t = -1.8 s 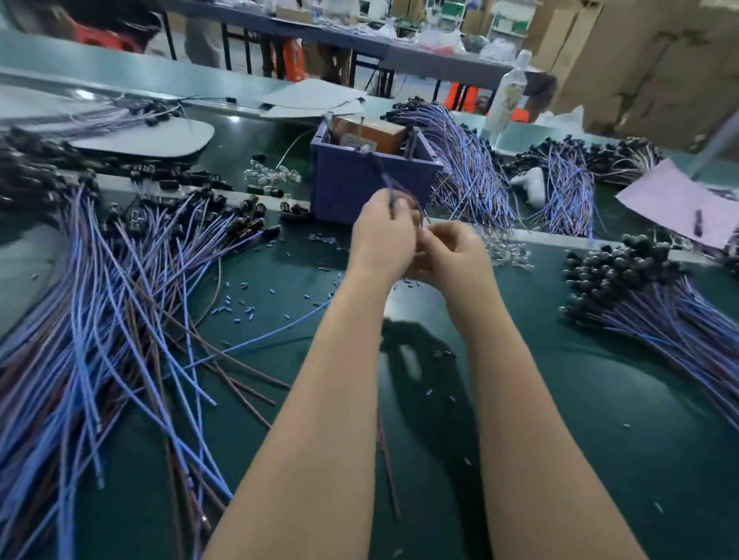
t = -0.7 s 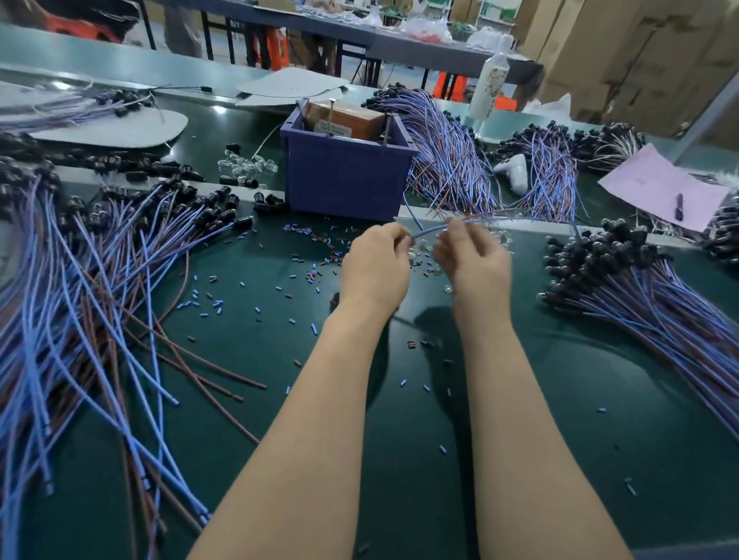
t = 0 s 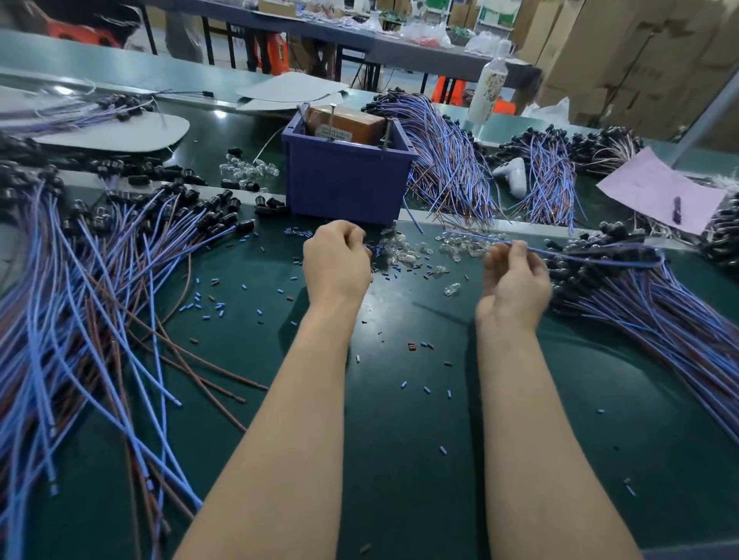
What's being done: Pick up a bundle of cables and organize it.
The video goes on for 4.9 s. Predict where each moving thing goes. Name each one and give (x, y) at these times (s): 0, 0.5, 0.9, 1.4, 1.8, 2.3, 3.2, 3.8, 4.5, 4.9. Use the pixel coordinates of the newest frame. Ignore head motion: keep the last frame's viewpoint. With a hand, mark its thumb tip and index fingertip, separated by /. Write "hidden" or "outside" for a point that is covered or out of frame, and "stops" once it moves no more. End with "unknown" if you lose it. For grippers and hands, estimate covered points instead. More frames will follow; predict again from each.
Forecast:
blue and brown cable with black lamp socket: (533, 251) (460, 249) (400, 244) (403, 269) (428, 265) (406, 266) (395, 274) (389, 271) stops
left hand: (349, 226)/(362, 230) (405, 234)/(420, 235) (354, 227)/(369, 227) (318, 200)/(335, 200) (269, 217)/(288, 211) (386, 225)/(400, 233) (349, 227)/(363, 230) (359, 224)/(373, 229) stops
right hand: (511, 240)/(513, 244) (419, 238)/(411, 239) (390, 236)/(388, 227) (389, 252)/(383, 276) (415, 241)/(410, 274) (390, 242)/(384, 246) (412, 243)/(411, 236) (398, 247)/(389, 234) stops

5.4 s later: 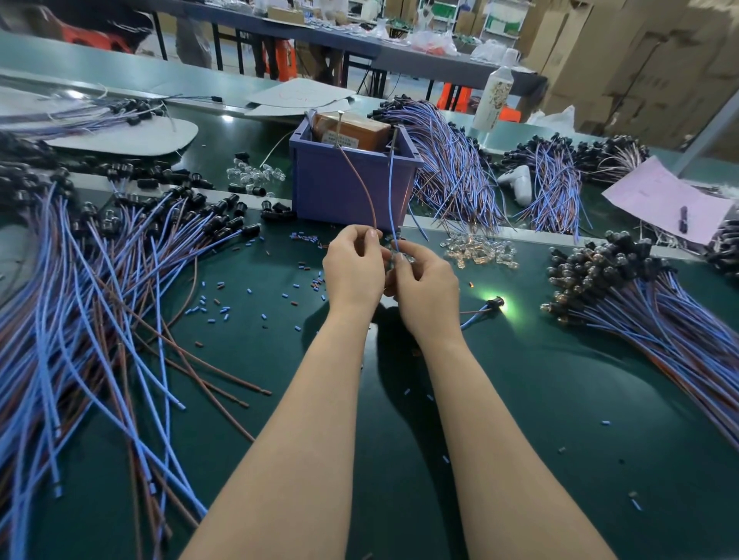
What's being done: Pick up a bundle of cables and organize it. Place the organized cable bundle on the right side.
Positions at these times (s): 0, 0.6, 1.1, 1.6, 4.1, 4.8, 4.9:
blue and brown cable with black lamp socket: (393, 277) (399, 251) (680, 218) outside hidden hidden hidden
blue and brown cable with black lamp socket: hidden hidden hidden hidden (429, 243) (451, 239) (451, 238)
left hand: (368, 232)/(383, 236) (388, 215)/(409, 225) (577, 212)/(598, 275) (682, 335)/(705, 340) (393, 231)/(404, 239) (331, 225)/(357, 227) (327, 225)/(353, 225)
right hand: (401, 255)/(391, 241) (393, 244)/(377, 244) (706, 201)/(659, 204) outside/(738, 366) (469, 243)/(470, 236) (477, 237)/(466, 237) (477, 237)/(467, 237)

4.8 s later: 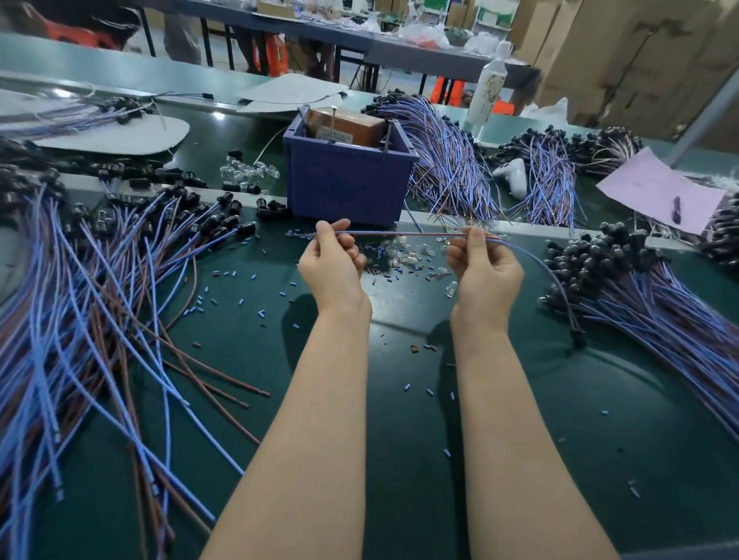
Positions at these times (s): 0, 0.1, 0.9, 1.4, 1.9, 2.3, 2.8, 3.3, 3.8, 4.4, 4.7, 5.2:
blue and brown cable with black lamp socket: (448, 234) (449, 233) (433, 246) (395, 257) (406, 285) (389, 278) (394, 278) (393, 278) (394, 277) (391, 277) (392, 278) (503, 204)
left hand: (327, 222)/(354, 224) (323, 222)/(350, 222) (398, 226)/(416, 228) (371, 218)/(388, 235) (369, 226)/(380, 233) (365, 225)/(380, 226) (371, 228)/(385, 230) (367, 228)/(381, 231) (370, 228)/(384, 231) (367, 230)/(382, 233) (369, 230)/(384, 233) (504, 154)/(488, 195)
right hand: (474, 231)/(463, 232) (474, 231)/(464, 232) (434, 245)/(421, 253) (398, 245)/(383, 256) (439, 241)/(431, 240) (402, 249)/(392, 234) (403, 252)/(389, 238) (403, 254)/(386, 239) (403, 254)/(388, 239) (402, 253)/(387, 238) (403, 253)/(386, 239) (514, 175)/(502, 214)

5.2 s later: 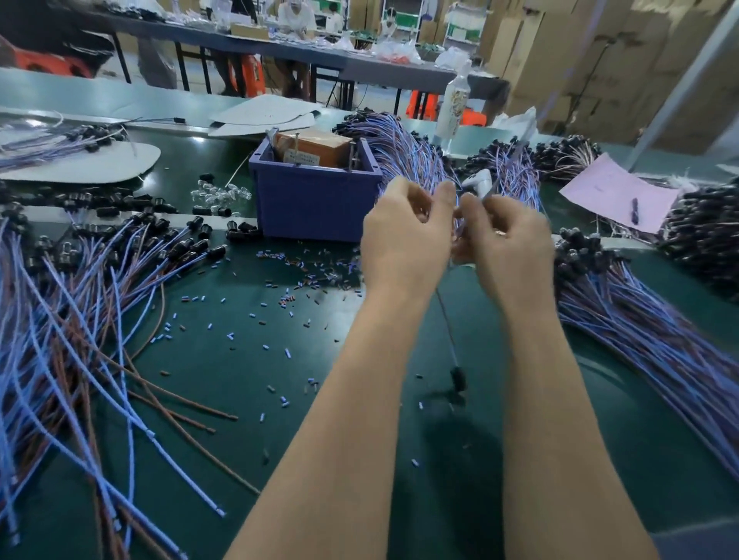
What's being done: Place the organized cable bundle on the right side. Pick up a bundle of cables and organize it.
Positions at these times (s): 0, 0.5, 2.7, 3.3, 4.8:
blue and brown cable with black lamp socket: (455, 219) (679, 293) hidden hidden hidden
blue and brown cable with black lamp socket: hidden hidden (318, 243) (365, 252) (449, 233)
left hand: (451, 174)/(441, 212) (639, 266)/(663, 279) (326, 225)/(342, 232) (342, 241)/(359, 248) (321, 236)/(296, 211)
right hand: (463, 192)/(456, 229) (730, 329)/(704, 328) (415, 246)/(406, 244) (378, 250)/(371, 252) (400, 239)/(392, 240)

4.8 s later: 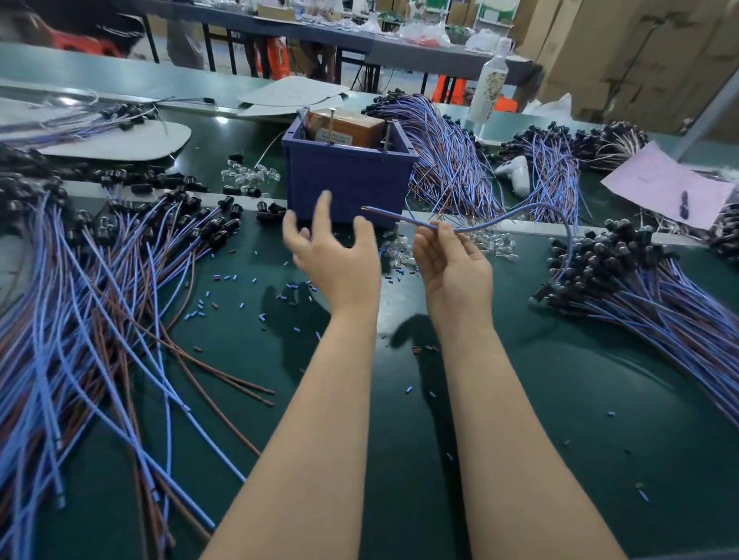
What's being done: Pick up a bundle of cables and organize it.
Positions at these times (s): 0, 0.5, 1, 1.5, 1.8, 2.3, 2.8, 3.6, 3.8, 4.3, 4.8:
blue and brown cable with black lamp socket: (491, 219) (473, 221) (387, 251) (400, 252) (398, 282) (399, 273) stops
left hand: (355, 218)/(330, 192) (402, 226)/(417, 228) (304, 217)/(316, 218) (389, 233)/(401, 236) (361, 228)/(373, 231) (378, 234)/(389, 235) (379, 234)/(390, 240) (378, 236)/(389, 241) (378, 235)/(389, 240) stops
right hand: (437, 224)/(429, 225) (416, 230)/(410, 234) (386, 246)/(378, 253) (405, 239)/(398, 246) (432, 241)/(426, 240) (404, 252)/(400, 250) (402, 251)/(398, 253) stops

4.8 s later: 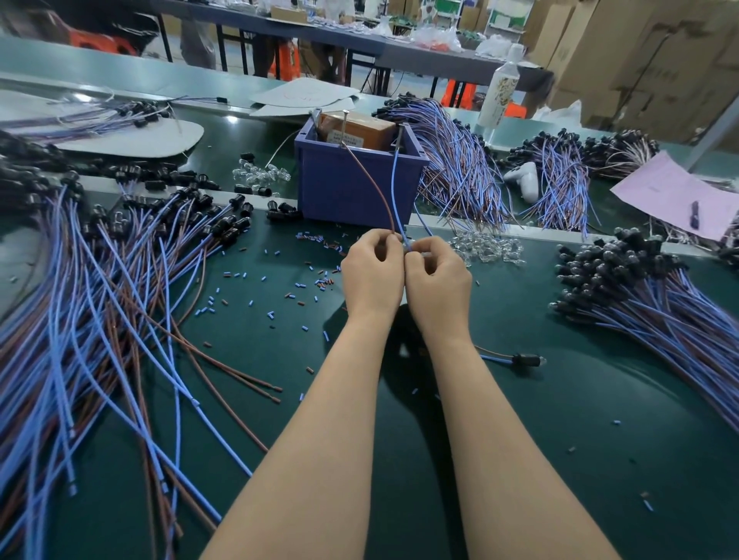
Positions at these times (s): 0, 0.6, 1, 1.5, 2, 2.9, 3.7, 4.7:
blue and brown cable with black lamp socket: (406, 277) (407, 278) (291, 229) (270, 249) (306, 295) (310, 297) (295, 295) (270, 270)
left hand: (391, 233)/(400, 237) (392, 228)/(404, 234) (256, 191)/(279, 192) (332, 175)/(290, 142) (421, 264)/(425, 265) (432, 260)/(430, 270) (403, 246)/(403, 241) (412, 252)/(418, 244)
right hand: (411, 254)/(403, 254) (409, 254)/(400, 251) (365, 307)/(367, 307) (395, 271)/(397, 274) (426, 256)/(419, 268) (453, 247)/(452, 262) (453, 270)/(442, 266) (432, 252)/(425, 245)

